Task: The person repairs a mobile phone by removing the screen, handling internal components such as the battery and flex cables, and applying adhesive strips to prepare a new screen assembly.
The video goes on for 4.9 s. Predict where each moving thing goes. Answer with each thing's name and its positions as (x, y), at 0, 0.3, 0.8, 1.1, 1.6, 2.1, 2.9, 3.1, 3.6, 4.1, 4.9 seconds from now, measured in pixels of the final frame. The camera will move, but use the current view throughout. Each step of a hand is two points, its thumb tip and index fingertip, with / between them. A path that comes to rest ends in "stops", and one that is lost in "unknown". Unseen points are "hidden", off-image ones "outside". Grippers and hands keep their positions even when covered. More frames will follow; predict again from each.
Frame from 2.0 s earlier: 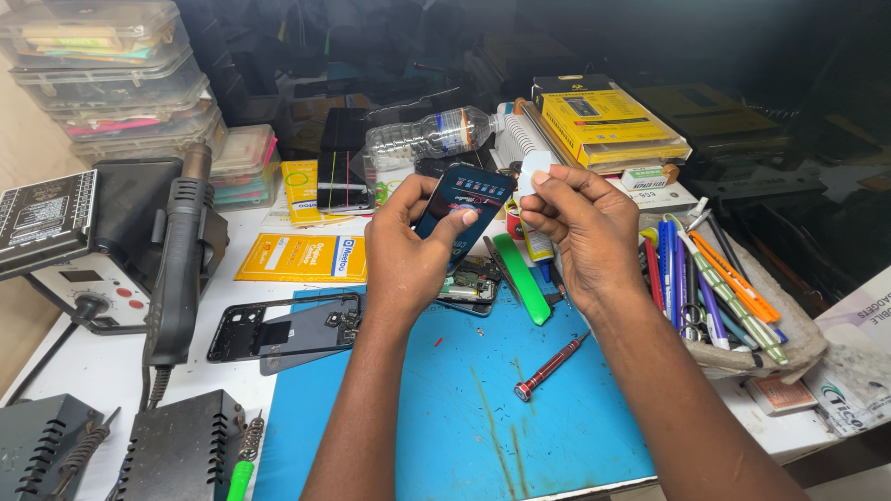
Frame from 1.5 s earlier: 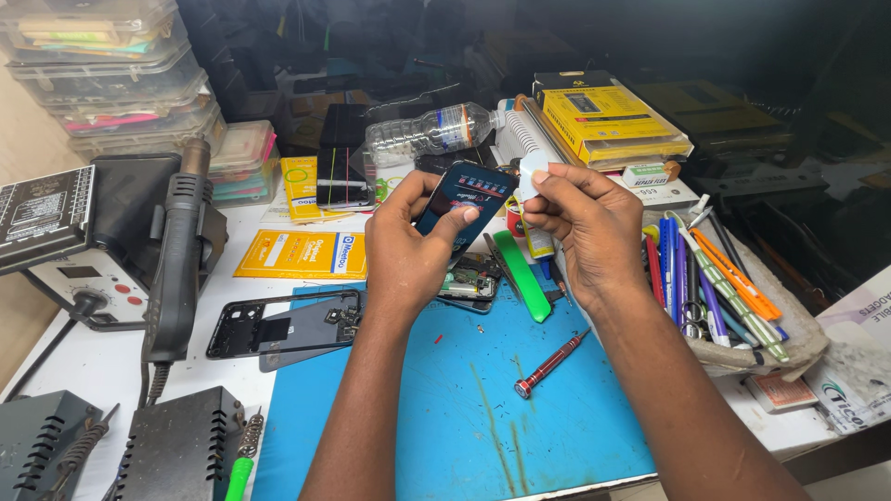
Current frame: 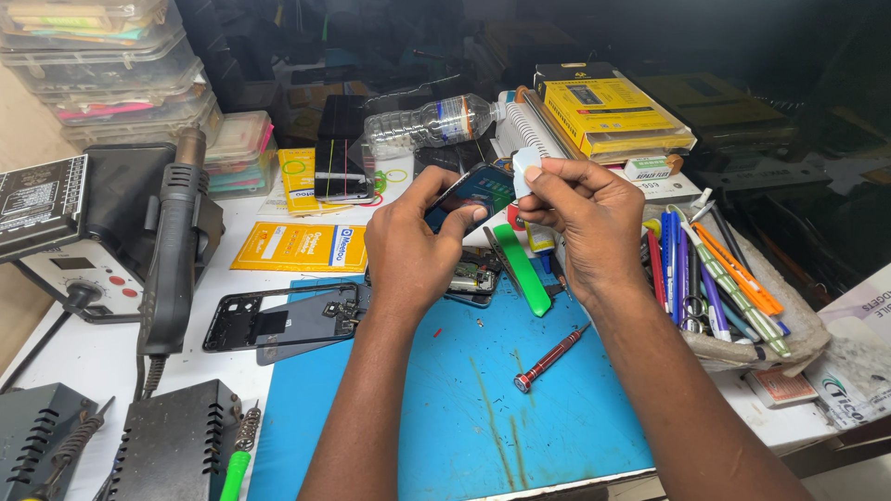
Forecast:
phone with new screen and exposed battery: (466, 205) (471, 200) (470, 199) (471, 200) (466, 197) (365, 203) (400, 201) (429, 199) (466, 194) (472, 227) (381, 196)
thin white plastic pry card: (525, 170) (523, 171) (522, 171) (520, 170) (531, 162) (500, 237) (456, 346) (456, 346) (456, 346) (456, 346) (453, 264)
left hand: (482, 210)/(462, 195) (480, 211)/(463, 194) (481, 211)/(465, 197) (480, 210)/(466, 197) (476, 207)/(459, 198) (353, 173)/(334, 182) (377, 180)/(375, 181) (407, 178)/(403, 179) (415, 172)/(389, 184) (471, 230)/(464, 214) (375, 185)/(372, 173)
right hand: (536, 175)/(536, 166) (533, 176)/(533, 167) (533, 176)/(533, 167) (532, 175)/(532, 168) (542, 169)/(543, 157) (484, 220)/(478, 220) (467, 222)/(474, 197) (468, 222)/(480, 188) (485, 210)/(514, 173) (490, 207)/(520, 166) (462, 257)/(462, 252)

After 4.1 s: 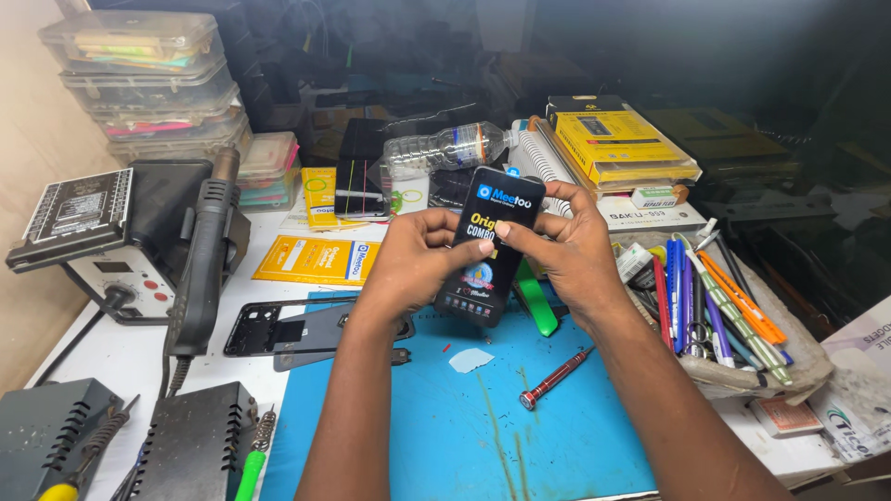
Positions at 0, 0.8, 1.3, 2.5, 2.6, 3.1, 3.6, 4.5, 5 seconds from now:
phone with new screen and exposed battery: (489, 246) (403, 214) (462, 253) (470, 261) (470, 262) (470, 262) (471, 264) (470, 262) (464, 256)
thin white plastic pry card: (471, 359) (470, 281) (527, 209) (518, 223) (521, 221) (518, 220) (519, 219) (511, 227) (493, 239)
left hand: (488, 249)/(481, 234) (398, 203)/(396, 192) (483, 230)/(475, 233) (491, 235)/(481, 248) (491, 235)/(481, 249) (487, 233)/(476, 253) (491, 235)/(481, 254) (486, 232)/(479, 253) (479, 227)/(476, 246)
right hand: (507, 228)/(536, 190) (478, 274)/(478, 269) (536, 203)/(537, 193) (528, 209)/(528, 209) (533, 206)/(529, 204) (531, 209)/(527, 210) (531, 208)/(527, 205) (521, 215)/(520, 214) (506, 227)/(504, 227)

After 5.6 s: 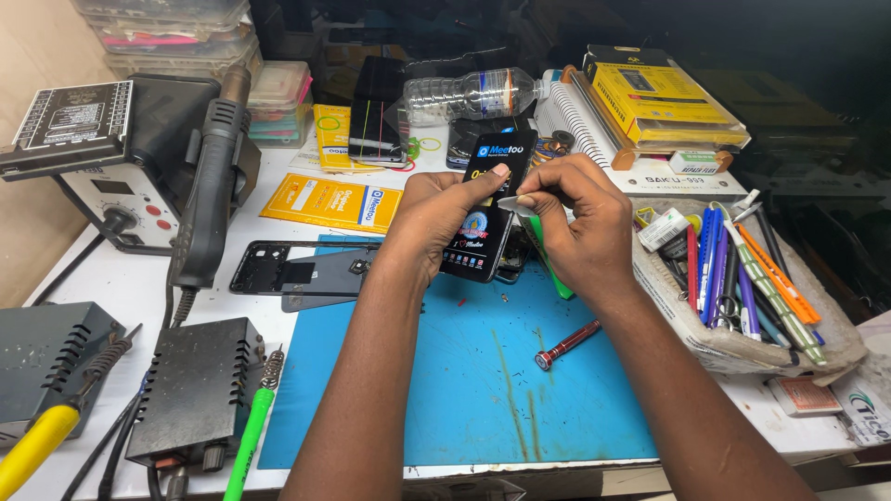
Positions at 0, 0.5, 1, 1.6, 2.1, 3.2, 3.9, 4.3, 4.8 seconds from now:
phone with new screen and exposed battery: (487, 206) (477, 202) (473, 196) (429, 162) (433, 151) (457, 162) (488, 162) (528, 140) (523, 145)
thin white plastic pry card: (515, 205) (501, 217) (493, 226) (484, 300) (470, 313) stops
left hand: (504, 172)/(497, 196) (492, 167)/(484, 192) (483, 162)/(479, 190) (429, 128)/(437, 145) (431, 121)/(438, 130) (464, 137)/(458, 141) (455, 123)/(475, 142) (299, 144)/(397, 122) (472, 133)/(471, 165)
right hand: (529, 190)/(527, 189) (512, 202)/(513, 200) (506, 213)/(505, 209) (486, 298)/(471, 293) (508, 208)/(493, 199) (489, 211)/(492, 206) (497, 200)/(498, 200) (539, 175)/(529, 174) (529, 184)/(537, 183)

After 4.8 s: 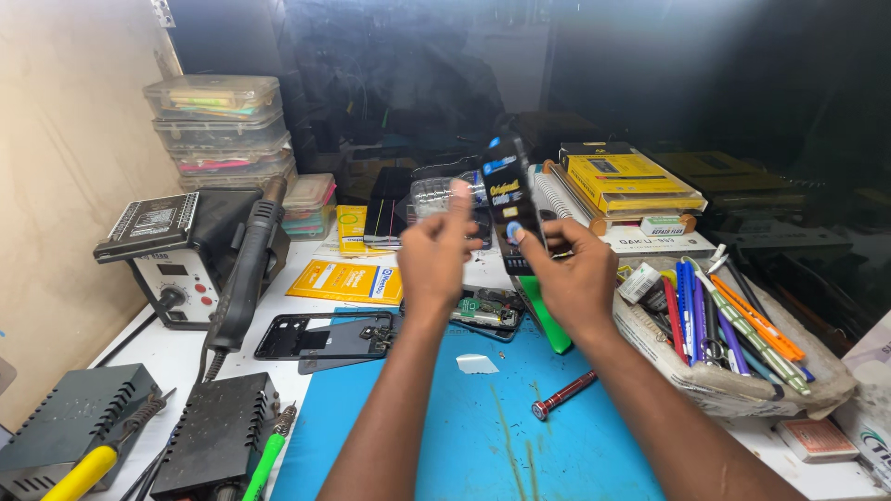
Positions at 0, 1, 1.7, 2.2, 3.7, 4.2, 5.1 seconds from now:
phone with new screen and exposed battery: (511, 205) (498, 240) (467, 218) (523, 224) (374, 166) (380, 175) (466, 265)
small black phone speaker module: (379, 335) (379, 335) (379, 335) hidden (412, 320) (501, 229) (484, 197)
left hand: (463, 193)/(470, 226) (506, 251)/(501, 225) (474, 219)/(458, 208) (449, 194)/(502, 225) (374, 161)/(380, 162) (379, 167)/(384, 169) (473, 255)/(454, 233)
right hand: (520, 236)/(528, 236) (522, 231)/(521, 218) (495, 248)/(485, 249) (556, 216)/(554, 213) (395, 336)/(400, 315) (482, 229)/(486, 225) (507, 205)/(507, 196)

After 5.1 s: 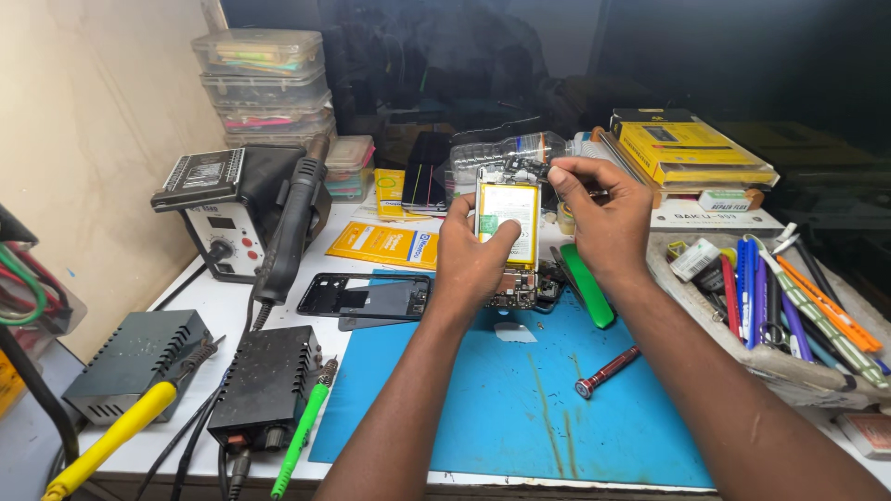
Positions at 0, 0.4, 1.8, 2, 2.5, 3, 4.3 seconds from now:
right hand: (553, 175)/(554, 166) (565, 171)/(566, 168) (560, 413)/(547, 412) (576, 263)/(567, 259) (565, 158)/(567, 155) (548, 182)/(548, 178) (543, 193)/(544, 181)

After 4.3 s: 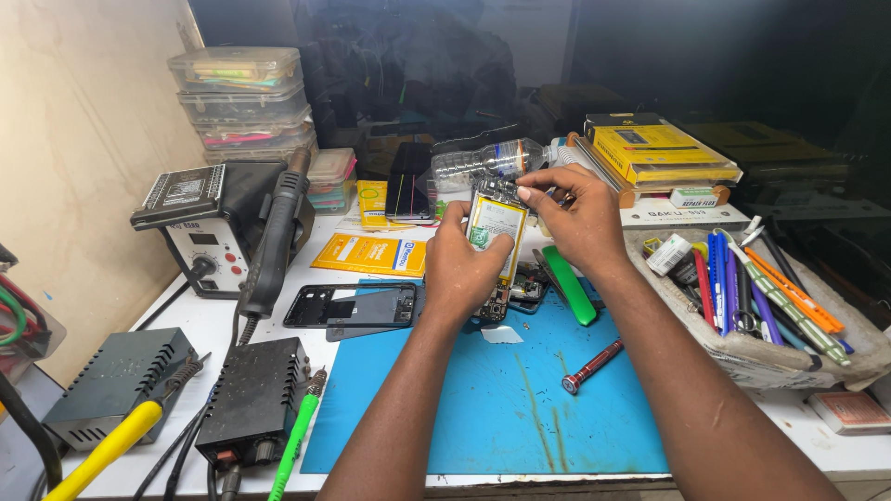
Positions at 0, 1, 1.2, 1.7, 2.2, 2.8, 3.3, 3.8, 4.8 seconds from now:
phone with new screen and exposed battery: (493, 248) (493, 248) (493, 247) (492, 248) (492, 250) (491, 249) (487, 255) (484, 262) (477, 266)
small black phone speaker module: (501, 188) (499, 190) (499, 189) (497, 192) (497, 193) (497, 195) (494, 200) (492, 203) (483, 205)
left hand: (503, 238)/(482, 215) (503, 239)/(482, 214) (503, 238)/(481, 215) (501, 237)/(480, 215) (500, 239)/(482, 219) (501, 240)/(481, 218) (497, 242)/(479, 221) (484, 200)/(480, 227) (474, 200)/(474, 230)
right hand: (521, 197)/(522, 185) (520, 194)/(521, 184) (521, 197)/(520, 186) (519, 202)/(517, 190) (522, 200)/(516, 191) (521, 203)/(511, 190) (515, 216)/(508, 200) (511, 204)/(506, 199) (506, 210)/(496, 197)

